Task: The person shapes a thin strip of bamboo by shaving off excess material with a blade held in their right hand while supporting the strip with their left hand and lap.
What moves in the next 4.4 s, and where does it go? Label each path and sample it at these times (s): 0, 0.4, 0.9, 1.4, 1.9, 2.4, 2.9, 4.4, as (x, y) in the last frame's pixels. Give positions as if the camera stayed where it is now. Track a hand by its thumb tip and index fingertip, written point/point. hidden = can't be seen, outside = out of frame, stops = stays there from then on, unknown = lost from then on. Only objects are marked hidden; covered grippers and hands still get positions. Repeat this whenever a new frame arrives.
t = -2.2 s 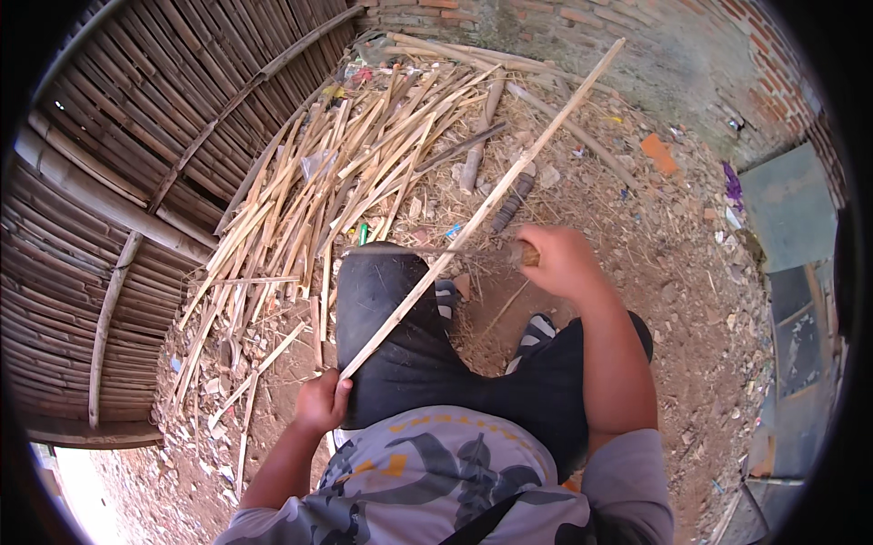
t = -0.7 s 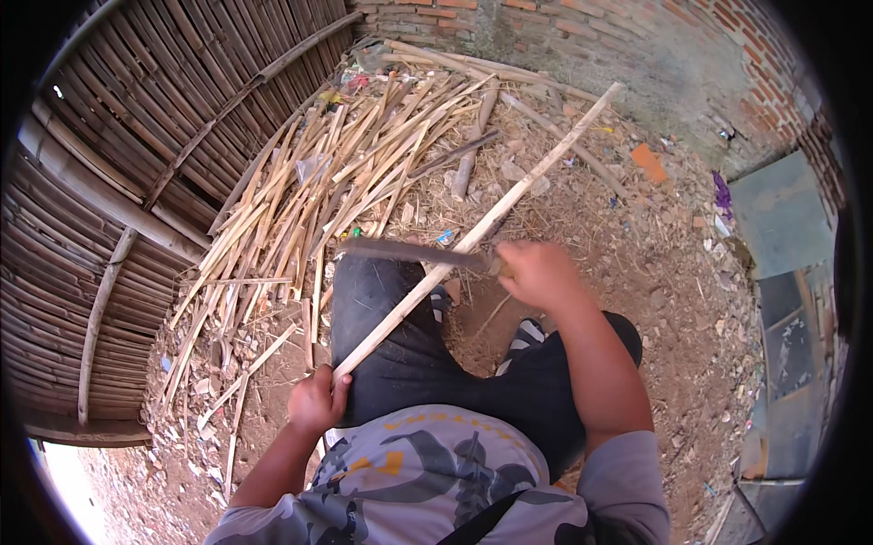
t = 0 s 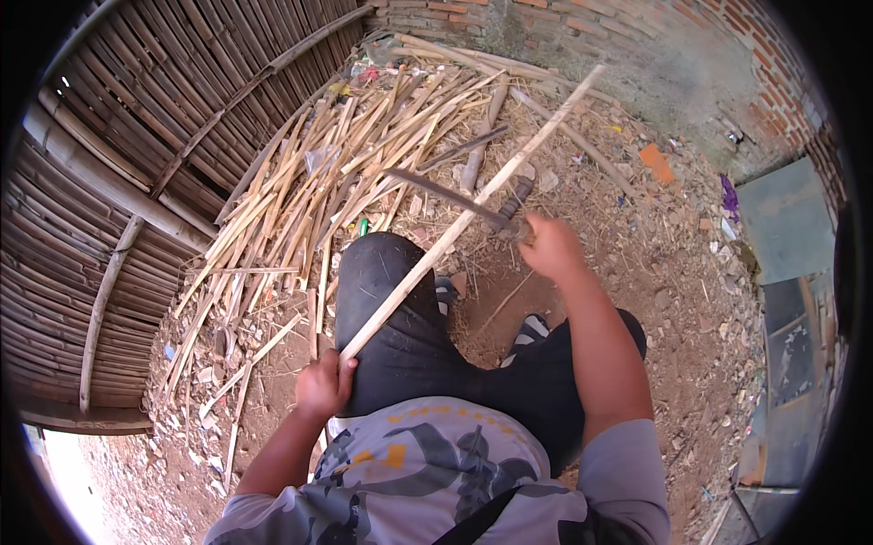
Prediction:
long pale bamboo strip: (471, 214) (475, 215) (479, 222) (475, 214) (478, 219) (481, 220) (476, 231) (464, 229)
machete with wooden handle: (464, 203) (419, 286) (447, 224) (457, 221) (532, 176) (557, 175) (501, 185) (439, 243)
left hand: (352, 361)/(335, 366) (352, 360)/(334, 365) (350, 359)/(330, 364) (348, 357)/(329, 362) (340, 353)/(321, 355) (341, 353)/(323, 354) (341, 354)/(323, 352) (346, 354)/(331, 367)
right hand: (516, 251)/(522, 239) (491, 266)/(498, 262) (517, 255)/(519, 239) (518, 258)/(520, 246) (552, 228)/(559, 218) (556, 224)/(562, 214) (535, 241)/(545, 233) (501, 271)/(500, 257)

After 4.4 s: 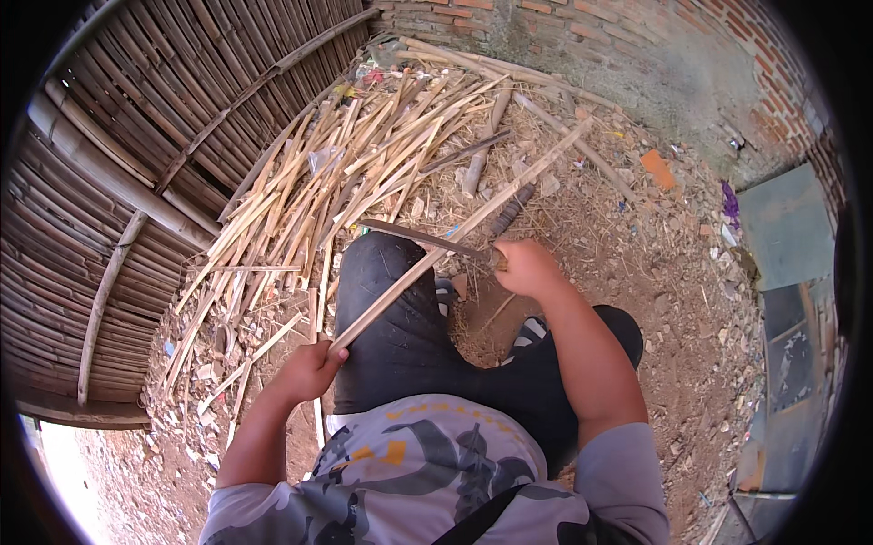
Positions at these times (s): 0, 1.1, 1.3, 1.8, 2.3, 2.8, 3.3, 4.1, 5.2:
long pale bamboo strip: (464, 229) (481, 233) (481, 236) (477, 230) (478, 232) (479, 224) (488, 229) (488, 240) (468, 237)
machete with wooden handle: (439, 243) (483, 187) (440, 249) (497, 196) (542, 185) (509, 181) (591, 149) (538, 147) (487, 195)
right hand: (501, 271)/(500, 257) (524, 242)/(526, 229) (510, 268)/(507, 254) (540, 248)/(541, 234) (561, 232)/(561, 221) (540, 234)/(544, 226) (553, 201)/(559, 203) (525, 227)/(528, 224) (536, 241)/(535, 227)

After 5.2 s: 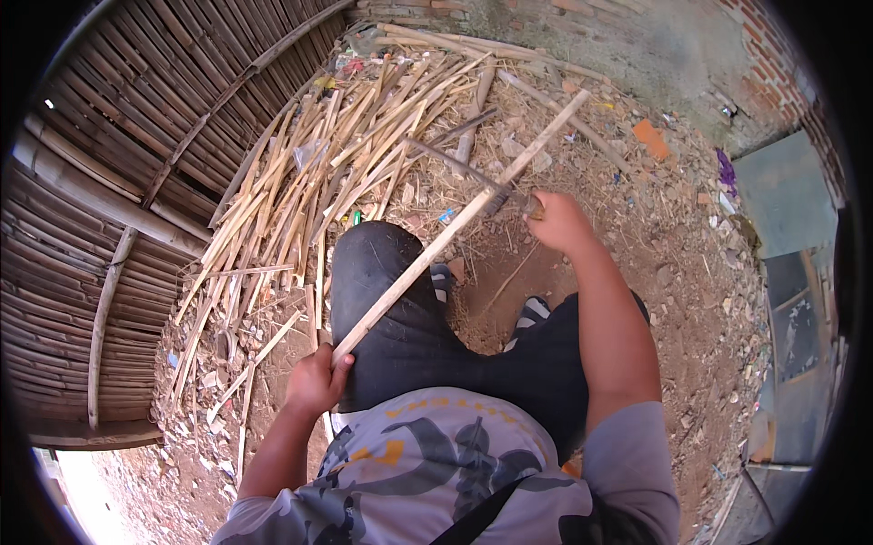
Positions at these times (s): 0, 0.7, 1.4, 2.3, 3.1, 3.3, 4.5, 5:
machete with wooden handle: (477, 176) (446, 210) (522, 147) (498, 177) (438, 220) (516, 158) (470, 179) (473, 178)
left hand: (351, 357)/(329, 364) (347, 356)/(326, 362) (339, 356)/(322, 365) (337, 355)/(317, 362) (330, 353)/(310, 359) (324, 354)/(306, 358) (315, 352)/(298, 360) (314, 352)/(295, 358)
right hand: (531, 220)/(529, 206) (521, 236)/(515, 217) (560, 205)/(560, 182) (535, 221)/(536, 213) (520, 233)/(513, 216) (561, 211)/(562, 200) (527, 225)/(525, 208) (529, 228)/(529, 213)

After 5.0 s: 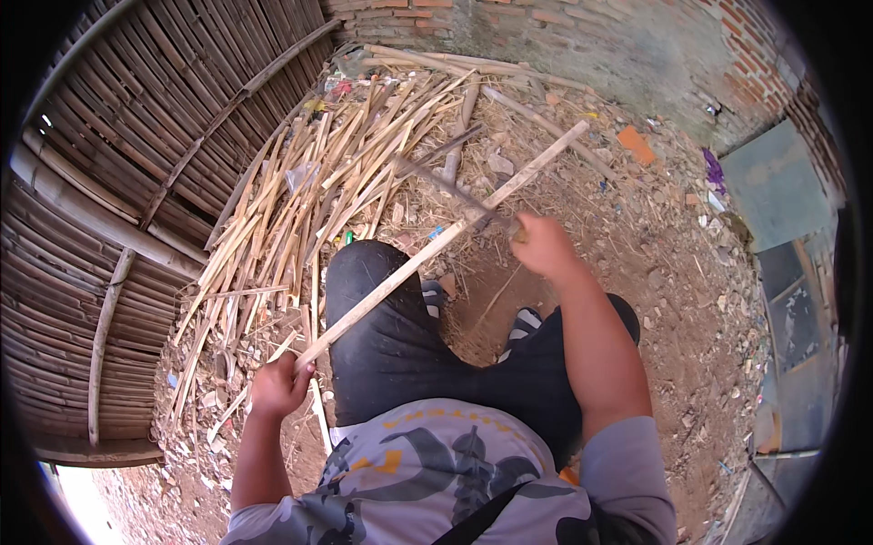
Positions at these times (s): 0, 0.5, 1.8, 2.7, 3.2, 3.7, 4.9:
machete with wooden handle: (461, 196) (424, 249) (437, 217) (475, 184) (474, 182) (490, 180) (530, 157)
right hand: (517, 242)/(517, 227) (505, 254)/(504, 242) (505, 247)/(505, 232) (521, 235)/(519, 222) (522, 238)/(524, 224) (527, 232)/(527, 221) (532, 228)/(538, 224)

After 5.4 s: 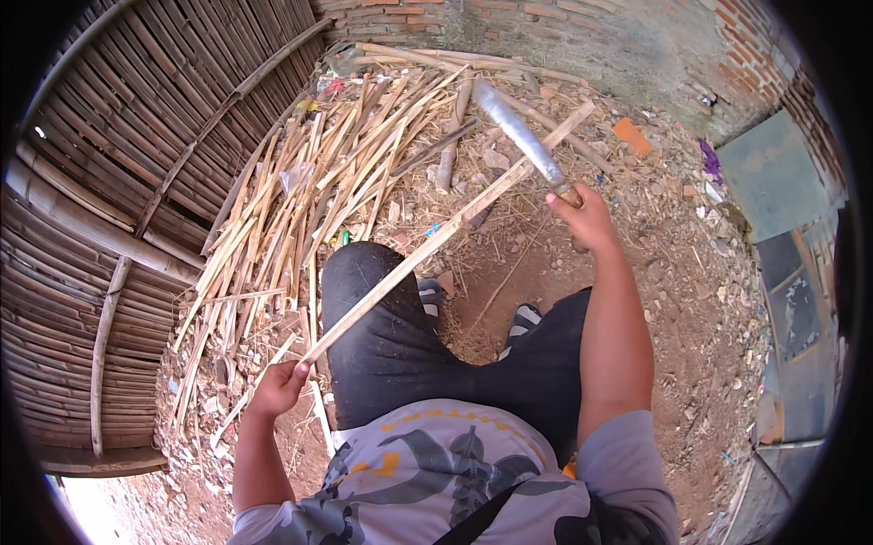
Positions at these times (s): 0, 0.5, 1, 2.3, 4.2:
long pale bamboo strip: (447, 230) (447, 220) (441, 219) (441, 227) (424, 216)
machete with wooden handle: (535, 153) (517, 153) (493, 163) (466, 193) (456, 198)
right hand: (548, 199)/(560, 200) (537, 212)/(547, 203) (523, 222)/(533, 214) (520, 233)/(526, 219) (498, 242)/(506, 229)

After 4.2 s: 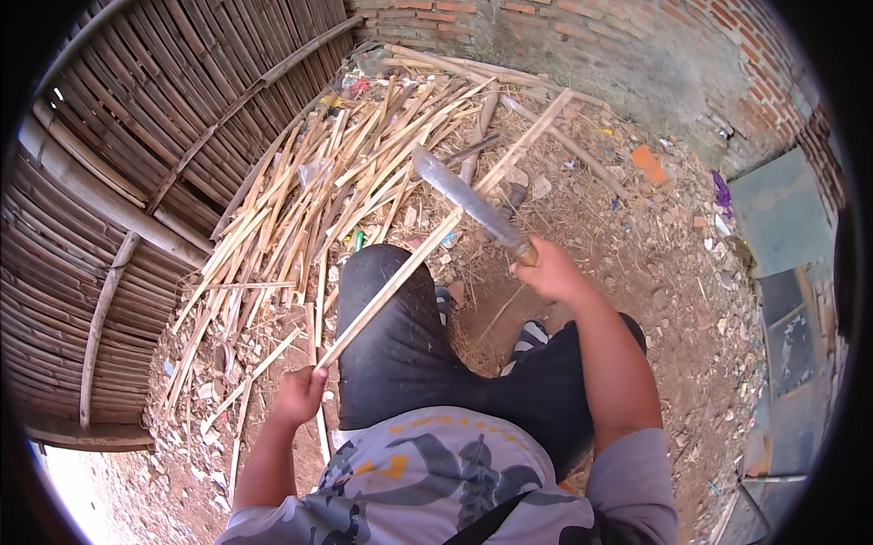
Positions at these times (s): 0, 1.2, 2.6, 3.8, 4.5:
long pale bamboo strip: (446, 226) (458, 221) (449, 223) (451, 230) (457, 243)
machete with wooden handle: (482, 213) (503, 183) (454, 223) (447, 224) (474, 202)
right hand: (518, 260)/(527, 247) (516, 258)/(525, 249) (506, 276)/(514, 251) (500, 271)/(497, 251) (520, 256)/(523, 240)

